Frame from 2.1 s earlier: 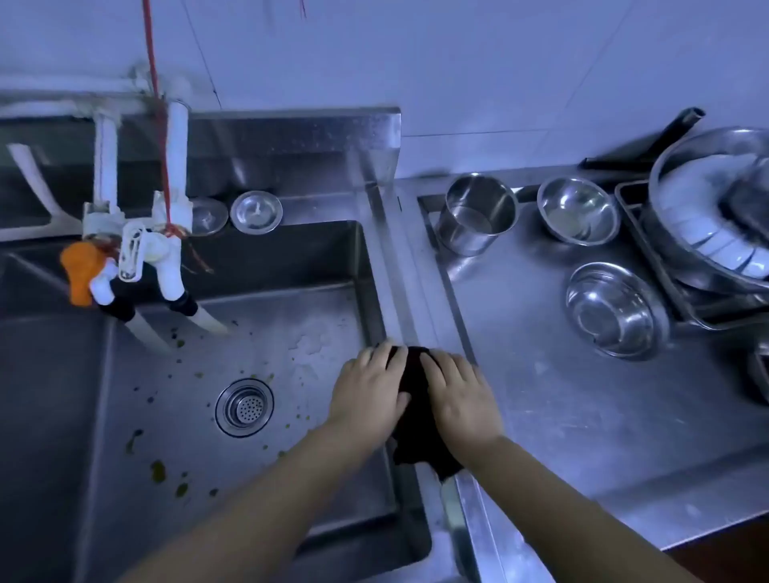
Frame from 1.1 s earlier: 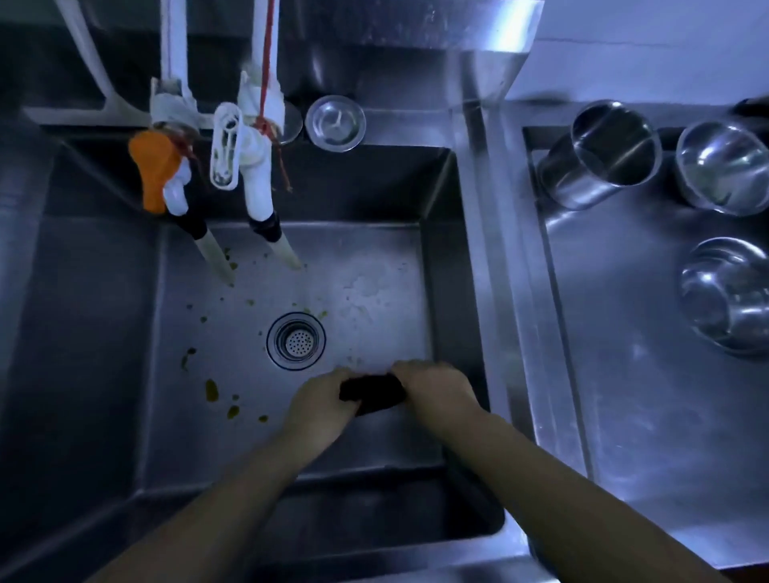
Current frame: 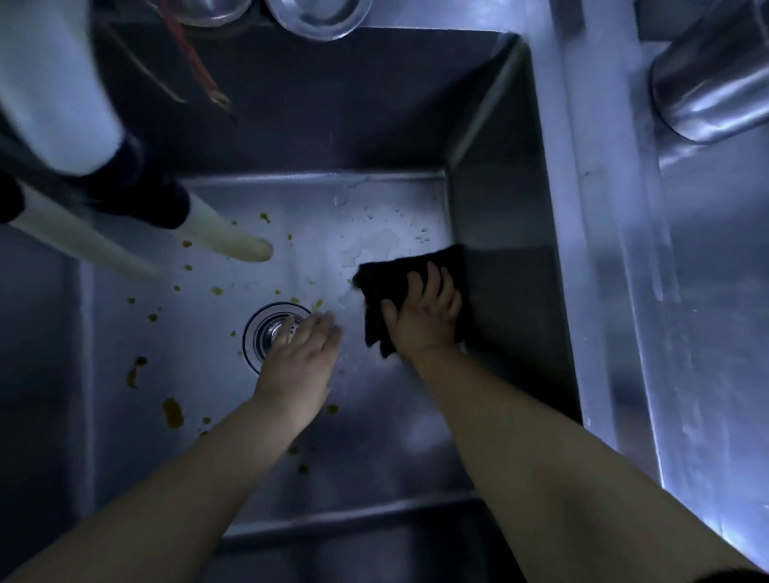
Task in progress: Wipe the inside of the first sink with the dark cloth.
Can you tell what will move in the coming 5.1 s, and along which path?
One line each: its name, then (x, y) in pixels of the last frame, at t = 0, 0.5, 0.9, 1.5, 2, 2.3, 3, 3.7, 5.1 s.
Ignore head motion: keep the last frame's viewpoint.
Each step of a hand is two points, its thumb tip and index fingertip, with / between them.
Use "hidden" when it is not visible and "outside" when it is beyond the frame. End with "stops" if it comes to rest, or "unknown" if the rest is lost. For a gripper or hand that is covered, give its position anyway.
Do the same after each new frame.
dark brown cloth: (406, 295) (403, 208) (392, 300) (377, 356) (351, 212) (345, 245) (348, 336) (225, 270) (183, 388)
left hand: (330, 376)/(337, 318) (330, 366)/(341, 309) (329, 378)/(334, 311) (235, 402)/(208, 340) (227, 392)/(208, 337) (223, 386)/(206, 337) (221, 391)/(201, 338) (213, 378)/(201, 335) (81, 441)/(64, 411)
right hand: (388, 301)/(412, 271) (380, 214)/(404, 176) (369, 315)/(386, 273) (343, 373)/(368, 328) (320, 224)/(352, 183) (318, 261)/(334, 216) (318, 350)/(338, 308) (208, 292)/(194, 249) (178, 430)/(137, 387)

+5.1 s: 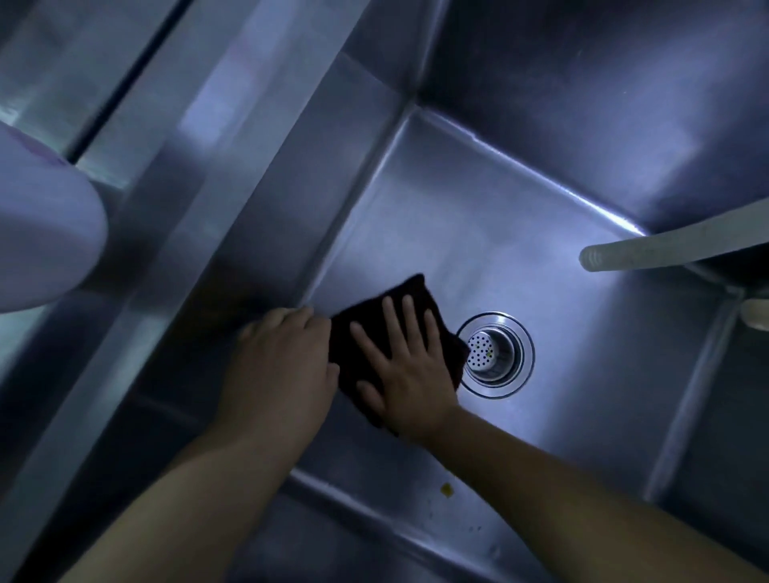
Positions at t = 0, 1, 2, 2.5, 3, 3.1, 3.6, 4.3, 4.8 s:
dark brown cloth: (392, 346) (352, 315) (301, 353) (340, 408) (389, 267) (341, 328) (397, 467) (417, 494) (439, 418)
left hand: (339, 355)/(330, 315) (331, 367)/(327, 341) (187, 460)/(179, 483) (183, 499)/(167, 516) (182, 480)/(162, 518) (186, 460)/(165, 502) (172, 467)/(156, 513) (163, 479)/(147, 514) (165, 478)/(146, 510)
right hand: (363, 381)/(357, 321) (304, 347)/(310, 286) (287, 375)/(285, 315) (344, 456)/(313, 425) (354, 295)/(354, 246) (313, 362)/(299, 314) (387, 507)/(358, 466) (407, 540)/(383, 496) (414, 453)/(407, 404)

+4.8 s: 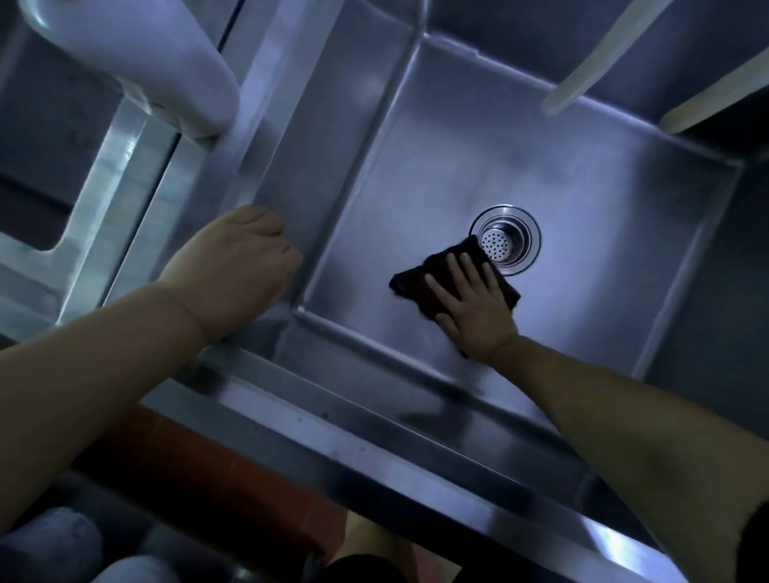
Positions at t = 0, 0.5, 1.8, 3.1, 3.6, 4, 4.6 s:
dark brown cloth: (458, 286) (443, 349) (604, 328) (514, 255) (519, 256) stops
left hand: (274, 264)/(266, 277) (275, 258)/(268, 276) (405, 319)/(421, 241) (404, 313)/(421, 237) (414, 303)/(427, 235) (454, 282)/(491, 231) (452, 278)/(487, 231)
right hand: (439, 315)/(432, 278) (441, 378)/(418, 351) (562, 325)/(604, 298) (480, 251)/(501, 242) (490, 259)/(484, 264) (489, 253)/(488, 247) (497, 243)/(490, 250)

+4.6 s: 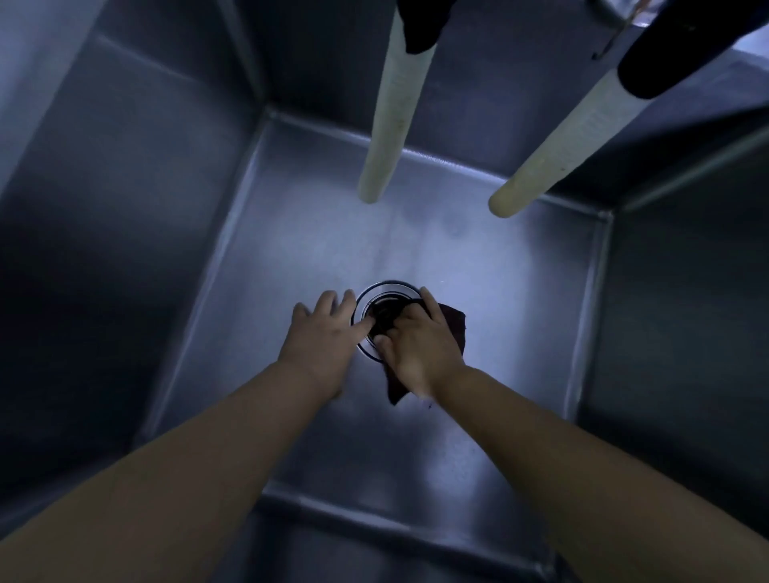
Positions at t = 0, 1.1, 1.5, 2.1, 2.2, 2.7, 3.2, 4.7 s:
dark brown cloth: (416, 340) (460, 381) (451, 259) (282, 201) (309, 185) (493, 226) (536, 374) (305, 301)
left hand: (334, 377)/(369, 314) (321, 387)/(345, 322) (277, 401)/(279, 318) (277, 397)/(275, 313) (272, 396)/(274, 312) (277, 399)/(278, 314) (277, 377)/(280, 314) (195, 444)/(205, 399)
right hand: (378, 329)/(380, 332) (439, 408)/(447, 362) (414, 270)/(435, 229) (252, 222)/(255, 180) (281, 202)/(288, 158) (459, 231)/(490, 194) (490, 367)/(541, 346) (289, 323)/(278, 279)

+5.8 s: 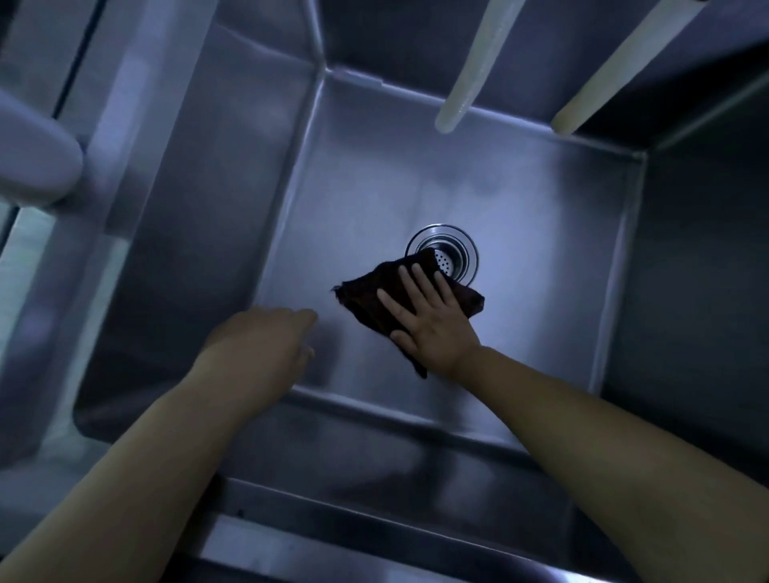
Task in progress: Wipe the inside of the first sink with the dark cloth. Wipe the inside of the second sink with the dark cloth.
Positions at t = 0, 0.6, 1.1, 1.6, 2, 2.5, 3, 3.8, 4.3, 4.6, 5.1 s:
dark brown cloth: (408, 303) (486, 291) (521, 297) (536, 297) (571, 298) (510, 368) (390, 333) outside hidden hidden hidden
left hand: (310, 339)/(311, 317) (425, 356)/(427, 317) (420, 352)/(416, 328) (425, 364)/(422, 341) (428, 357)/(418, 340) (369, 347)/(376, 305) (280, 396)/(284, 365) outside unknown
right hand: (394, 326)/(385, 290) (470, 316)/(461, 276) (488, 312)/(503, 270) (504, 316)/(520, 269) (530, 300)/(571, 271) (473, 337)/(527, 357) (396, 357)/(402, 323) outside unknown

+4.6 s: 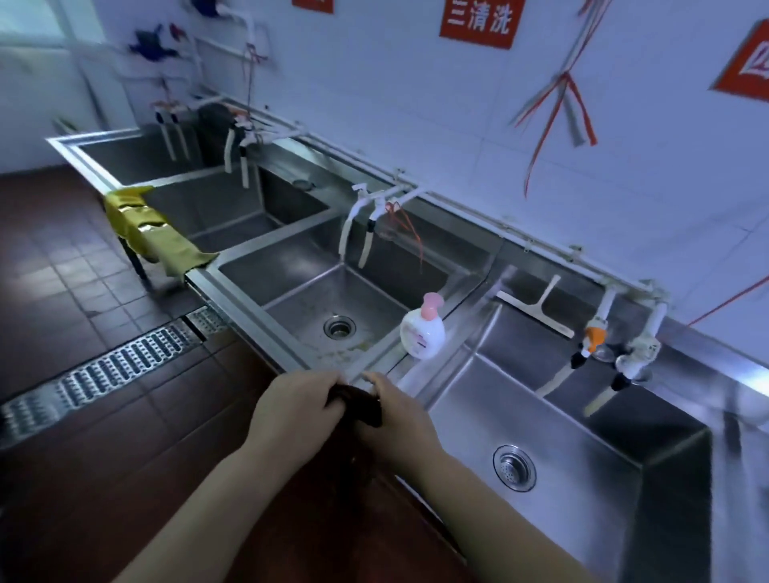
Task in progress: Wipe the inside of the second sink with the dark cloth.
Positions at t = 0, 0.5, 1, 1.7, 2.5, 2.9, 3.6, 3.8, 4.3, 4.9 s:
dark brown cloth: (356, 405) (203, 344) (214, 272) (266, 257) (261, 316) (266, 323) (307, 289) (322, 279) (339, 284) (281, 330)
left hand: (340, 395)/(344, 395) (183, 327)/(181, 332) (209, 255)/(210, 257) (253, 248)/(255, 249) (282, 243)/(288, 247) (293, 244)/(293, 248) (297, 242)/(293, 246) (297, 240)/(293, 245) (293, 242)/(290, 246) (290, 245)/(287, 246)
right hand: (347, 417)/(356, 373) (217, 341)/(209, 333) (217, 273)/(219, 275) (276, 259)/(276, 260) (273, 317)/(275, 315) (253, 330)/(256, 315) (289, 293)/(301, 284) (307, 281)/(320, 272) (326, 283)/(337, 277) (265, 336)/(269, 323)

